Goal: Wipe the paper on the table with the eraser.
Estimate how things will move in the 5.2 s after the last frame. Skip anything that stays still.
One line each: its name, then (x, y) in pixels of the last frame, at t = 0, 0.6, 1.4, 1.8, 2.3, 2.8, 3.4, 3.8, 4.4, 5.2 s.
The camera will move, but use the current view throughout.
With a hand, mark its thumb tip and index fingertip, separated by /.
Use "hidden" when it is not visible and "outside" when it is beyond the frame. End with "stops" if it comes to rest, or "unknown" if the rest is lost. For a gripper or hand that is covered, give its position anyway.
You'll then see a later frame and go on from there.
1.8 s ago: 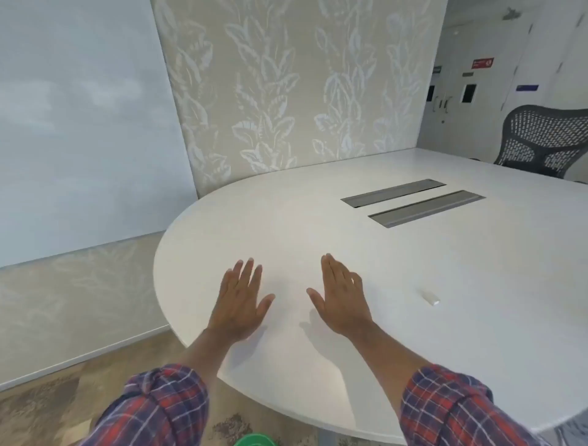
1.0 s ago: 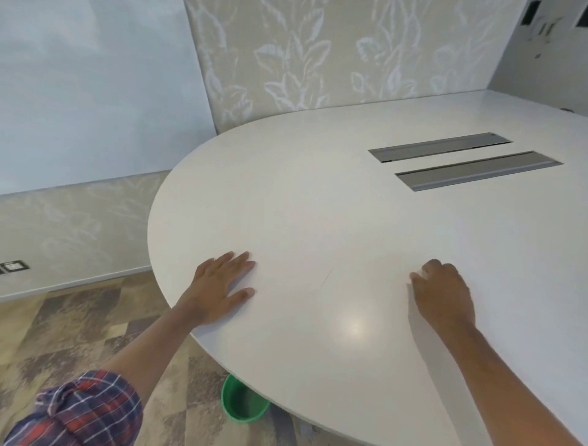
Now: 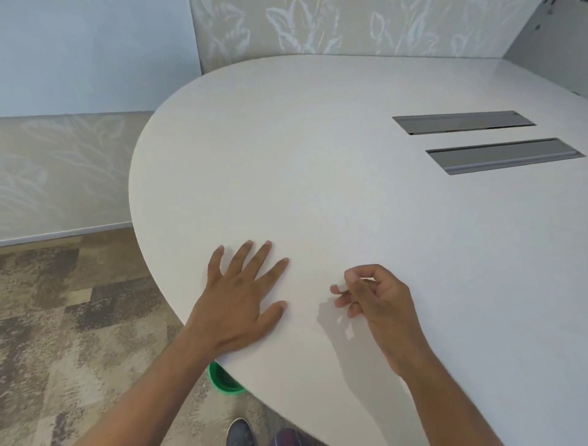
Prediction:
small white eraser: (350, 298) (345, 295) (335, 288) (336, 291) (337, 293) (365, 273) (360, 274) (350, 279) (372, 271) (345, 291)
left hand: (282, 299)/(284, 258) (305, 315)/(290, 258) (312, 317)/(286, 251) (312, 319)/(286, 252) (312, 318)/(286, 252) (312, 319)/(289, 253) (318, 318)/(292, 252) (318, 318)/(292, 251) (318, 317)/(292, 251) (316, 334)/(291, 259)
right hand: (349, 273)/(346, 280) (337, 304)/(343, 304) (330, 296)/(327, 295) (334, 297)/(334, 306) (333, 299)/(337, 310) (361, 280)/(361, 286) (354, 278)/(362, 290) (344, 282)/(356, 300) (367, 274)/(375, 291) (336, 297)/(344, 304)

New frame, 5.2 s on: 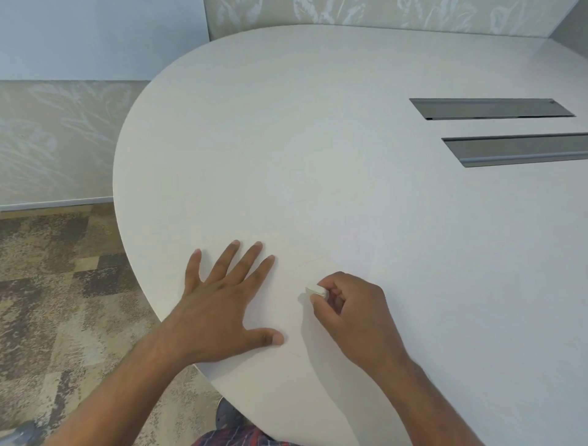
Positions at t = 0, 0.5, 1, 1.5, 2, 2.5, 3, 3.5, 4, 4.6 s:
small white eraser: (317, 291) (291, 307) (313, 278) (330, 280) (307, 289) (315, 285) (335, 274) (343, 267) (332, 277) (332, 277)
right hand: (314, 294)/(321, 302) (289, 309)/(296, 316) (314, 278)/(328, 295) (328, 281)/(332, 293) (308, 288)/(323, 307) (313, 285)/(327, 305) (334, 276)/(343, 290) (343, 267)/(352, 285) (333, 277)/(350, 294) (333, 278)/(347, 295)

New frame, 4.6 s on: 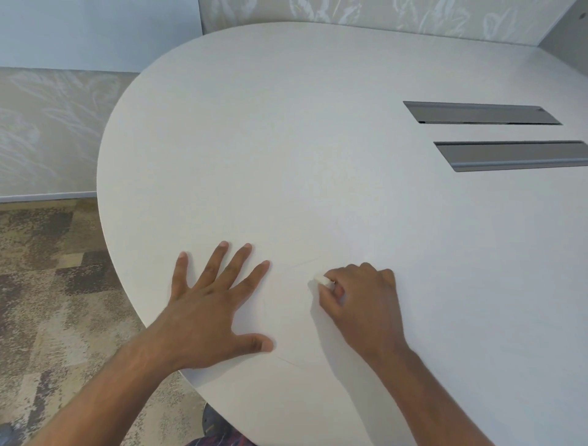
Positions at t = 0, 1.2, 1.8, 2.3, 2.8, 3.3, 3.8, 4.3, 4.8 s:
small white eraser: (323, 280) (323, 282) (313, 283) (305, 288) (327, 277) (328, 269) (301, 286) (291, 294) (314, 280)
left hand: (275, 341)/(266, 257) (276, 340)/(265, 256) (275, 340)/(266, 256) (275, 339)/(265, 255) (276, 341)/(266, 257) (293, 351)/(275, 267) (270, 337)/(264, 252) stops
right hand: (324, 282)/(338, 298) (327, 286)/(335, 295) (315, 287)/(323, 300) (310, 293)/(319, 306) (328, 281)/(342, 299) (327, 272)/(328, 273) (298, 288)/(301, 287) (294, 301)/(295, 298) (315, 289)/(317, 286)

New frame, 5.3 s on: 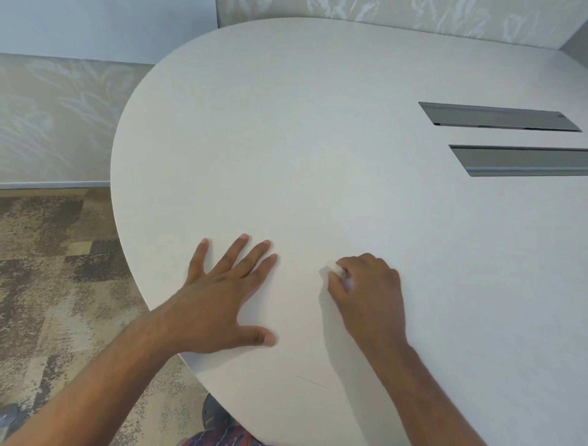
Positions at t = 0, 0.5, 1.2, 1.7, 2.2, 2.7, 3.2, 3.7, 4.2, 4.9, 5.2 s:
small white eraser: (335, 268) (319, 278) (333, 275) (356, 255) (325, 255) (297, 260) (301, 256) (284, 285) (308, 254) (304, 256) (333, 241)
right hand: (336, 273)/(339, 277) (323, 284)/(326, 286) (334, 280)/(338, 280) (354, 258)/(358, 261) (324, 255)/(328, 267) (299, 265)/(301, 266) (302, 258)/(306, 261) (288, 288)/(288, 288) (308, 259)/(311, 263) (307, 264)/(310, 265) (336, 246)/(339, 254)

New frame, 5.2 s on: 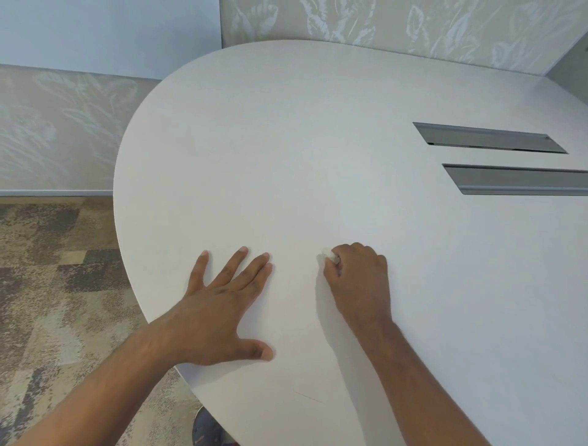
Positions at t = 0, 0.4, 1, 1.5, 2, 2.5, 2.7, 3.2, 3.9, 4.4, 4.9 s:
small white eraser: (331, 256) (341, 250) (331, 262) (324, 275) (336, 262) (301, 275) (310, 262) (295, 286) (303, 275) (309, 264) (312, 262)
left hand: (278, 351)/(268, 258) (278, 351)/(268, 258) (290, 365)/(277, 269) (286, 335)/(283, 256) (286, 335)/(281, 253) stops
right hand: (334, 260)/(337, 268) (343, 253)/(345, 262) (329, 265)/(329, 273) (324, 278)/(327, 286) (335, 264)/(339, 272) (299, 278)/(310, 288) (309, 265)/(318, 274) (294, 290)/(296, 292) (301, 278)/(308, 287) (308, 270)/(314, 277) (312, 267)/(320, 276)

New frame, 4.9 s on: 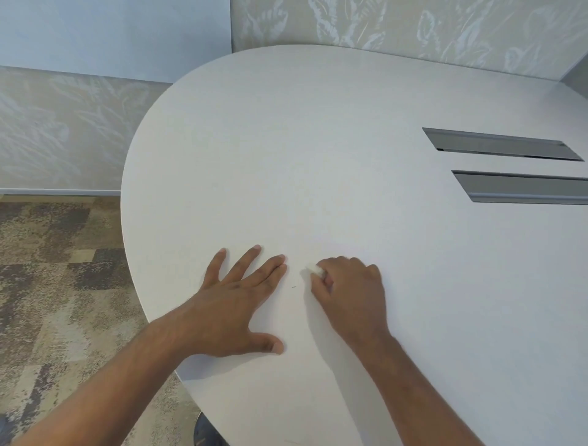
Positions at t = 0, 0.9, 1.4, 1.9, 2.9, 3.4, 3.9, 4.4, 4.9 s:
small white eraser: (316, 269) (345, 252) (311, 251) (313, 250) (319, 250) (328, 242) (300, 261) (297, 282) (323, 280)
right hand: (315, 274)/(323, 284) (343, 254)/(353, 269) (311, 256)/(316, 262) (311, 252)/(319, 261) (316, 252)/(324, 263) (324, 243)/(332, 254) (301, 263)/(309, 274) (298, 284)/(305, 291) (320, 282)/(325, 292)

